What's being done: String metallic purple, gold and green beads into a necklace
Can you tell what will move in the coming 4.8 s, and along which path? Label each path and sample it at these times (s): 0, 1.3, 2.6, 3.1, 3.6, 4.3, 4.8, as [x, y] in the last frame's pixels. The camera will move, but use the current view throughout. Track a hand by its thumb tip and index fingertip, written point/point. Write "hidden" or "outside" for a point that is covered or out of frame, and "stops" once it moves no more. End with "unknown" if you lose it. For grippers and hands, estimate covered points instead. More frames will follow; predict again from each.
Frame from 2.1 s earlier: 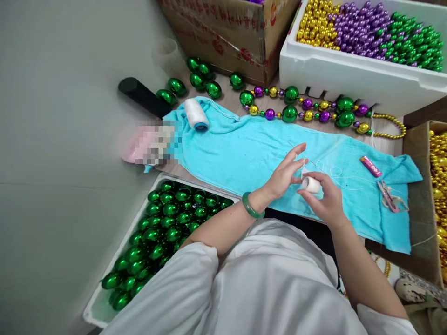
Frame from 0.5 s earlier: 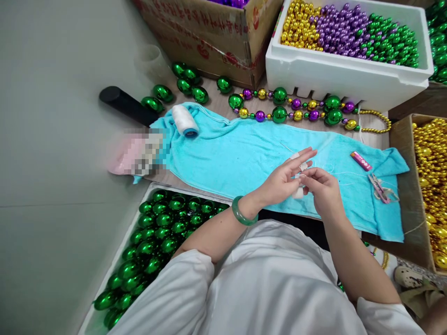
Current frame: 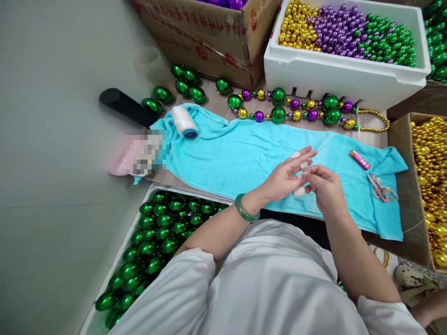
small white tape roll: [300, 191] [304, 185] [289, 165] [284, 161] [283, 164] [286, 174] [290, 176]
left hand: [312, 181]/[321, 154] [306, 187]/[321, 157] [291, 181]/[287, 145] [287, 178]/[279, 142] [291, 178]/[280, 145] [282, 158]/[276, 134] [286, 161]/[278, 139]
right hand: [303, 174]/[304, 176] [299, 170]/[295, 169] [286, 159]/[286, 156] [281, 155]/[283, 152] [281, 160]/[283, 155] [287, 180]/[293, 168] [282, 179]/[292, 173]

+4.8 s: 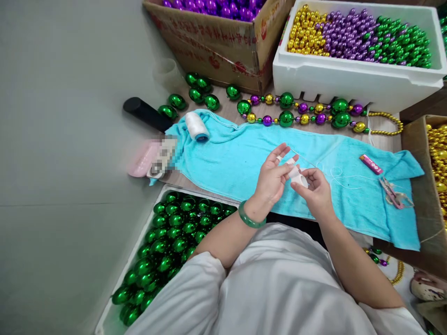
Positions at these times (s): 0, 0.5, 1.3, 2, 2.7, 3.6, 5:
small white tape roll: [300, 181] [296, 183] [300, 177] [304, 176] [317, 174] [328, 169] [325, 170]
pink thread snips with cord: [390, 193] [390, 193] [390, 193] [390, 193] [390, 193] [389, 186] [362, 190]
left hand: [295, 165]/[288, 143] [296, 169]/[297, 150] [293, 171]/[303, 149] [296, 160]/[301, 152] [317, 184]/[311, 160] [326, 176]/[319, 158] [324, 175]/[323, 158]
right hand: [291, 183]/[301, 177] [298, 185]/[299, 173] [302, 175]/[300, 170] [304, 174]/[306, 164] [316, 173]/[314, 168] [390, 191]/[390, 190] [354, 195]/[346, 190]

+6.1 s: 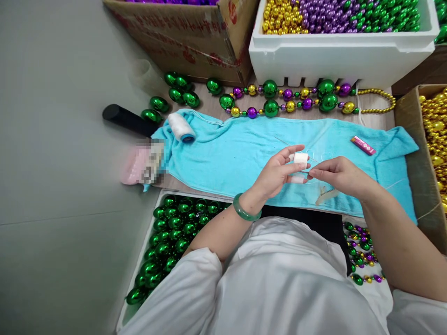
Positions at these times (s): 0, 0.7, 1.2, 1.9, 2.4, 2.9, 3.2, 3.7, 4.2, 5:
small white tape roll: [300, 159] [301, 157] [306, 156] [144, 136] [140, 142] stops
pink thread snips with cord: [318, 172] [317, 171] hidden hidden hidden [378, 168] stops
left hand: [308, 166]/[306, 149] [308, 160]/[306, 147] [315, 165]/[307, 140] [130, 141]/[131, 136] [82, 132]/[137, 101] [183, 140]/[249, 111] [254, 141]/[292, 139] [275, 139]/[301, 137] [304, 156]/[299, 133] [305, 152]/[297, 129]
right hand: [307, 172]/[310, 184] [309, 171]/[311, 181] [342, 157]/[339, 145] unknown

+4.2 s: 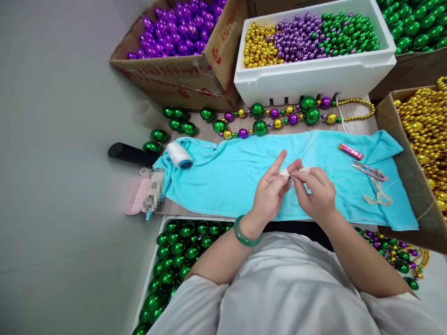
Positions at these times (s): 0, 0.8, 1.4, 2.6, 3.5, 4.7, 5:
left hand: [289, 173]/[285, 151] [290, 169]/[282, 148] [292, 176]/[279, 149] [288, 177]/[274, 148] [288, 173]/[273, 144] [260, 157]/[280, 147] [247, 159]/[274, 143]
right hand: [296, 179]/[291, 176] [297, 172]/[294, 175] [298, 171]/[293, 174] [298, 171]/[291, 172] [295, 164]/[292, 167] [289, 172]/[284, 171] [289, 175]/[286, 172]

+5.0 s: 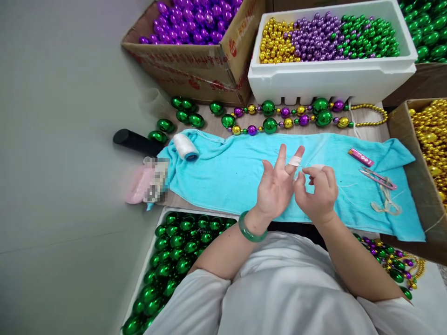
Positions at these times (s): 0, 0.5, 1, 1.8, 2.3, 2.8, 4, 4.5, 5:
left hand: [262, 156]/[288, 142] [263, 162]/[290, 145] [259, 155]/[296, 146] [306, 172]/[303, 168] [311, 175]/[309, 175] [308, 186]/[309, 185] [266, 158]/[295, 155] [258, 157]/[287, 151] [276, 167]/[277, 162]
right hand: [301, 175]/[299, 173] [306, 171]/[299, 172] [295, 175]/[298, 163] [359, 154]/[319, 145] [374, 155]/[331, 141] [374, 156]/[322, 145] [320, 167]/[306, 174] [294, 180]/[292, 179] [301, 173]/[297, 174]

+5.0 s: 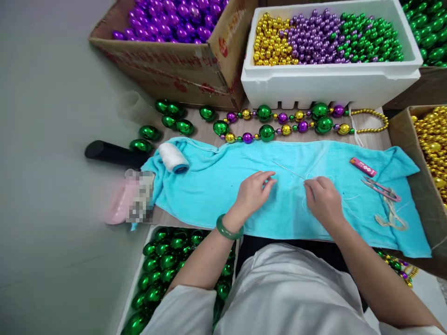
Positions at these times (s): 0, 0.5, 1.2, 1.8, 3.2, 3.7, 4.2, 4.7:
long beading needle with white thread: [291, 171] [309, 174] [315, 160] [332, 131] outside hidden outside hidden
left hand: [276, 181]/[278, 175] [297, 175]/[305, 169] [303, 159]/[305, 159] [335, 135]/[327, 138] [375, 96]/[360, 66] [382, 175]/[369, 175] [342, 196]/[332, 195] [321, 175]/[323, 169]
right hand: [303, 187]/[299, 187] [318, 178]/[316, 180] [345, 161]/[339, 163] [373, 159]/[373, 159] unknown

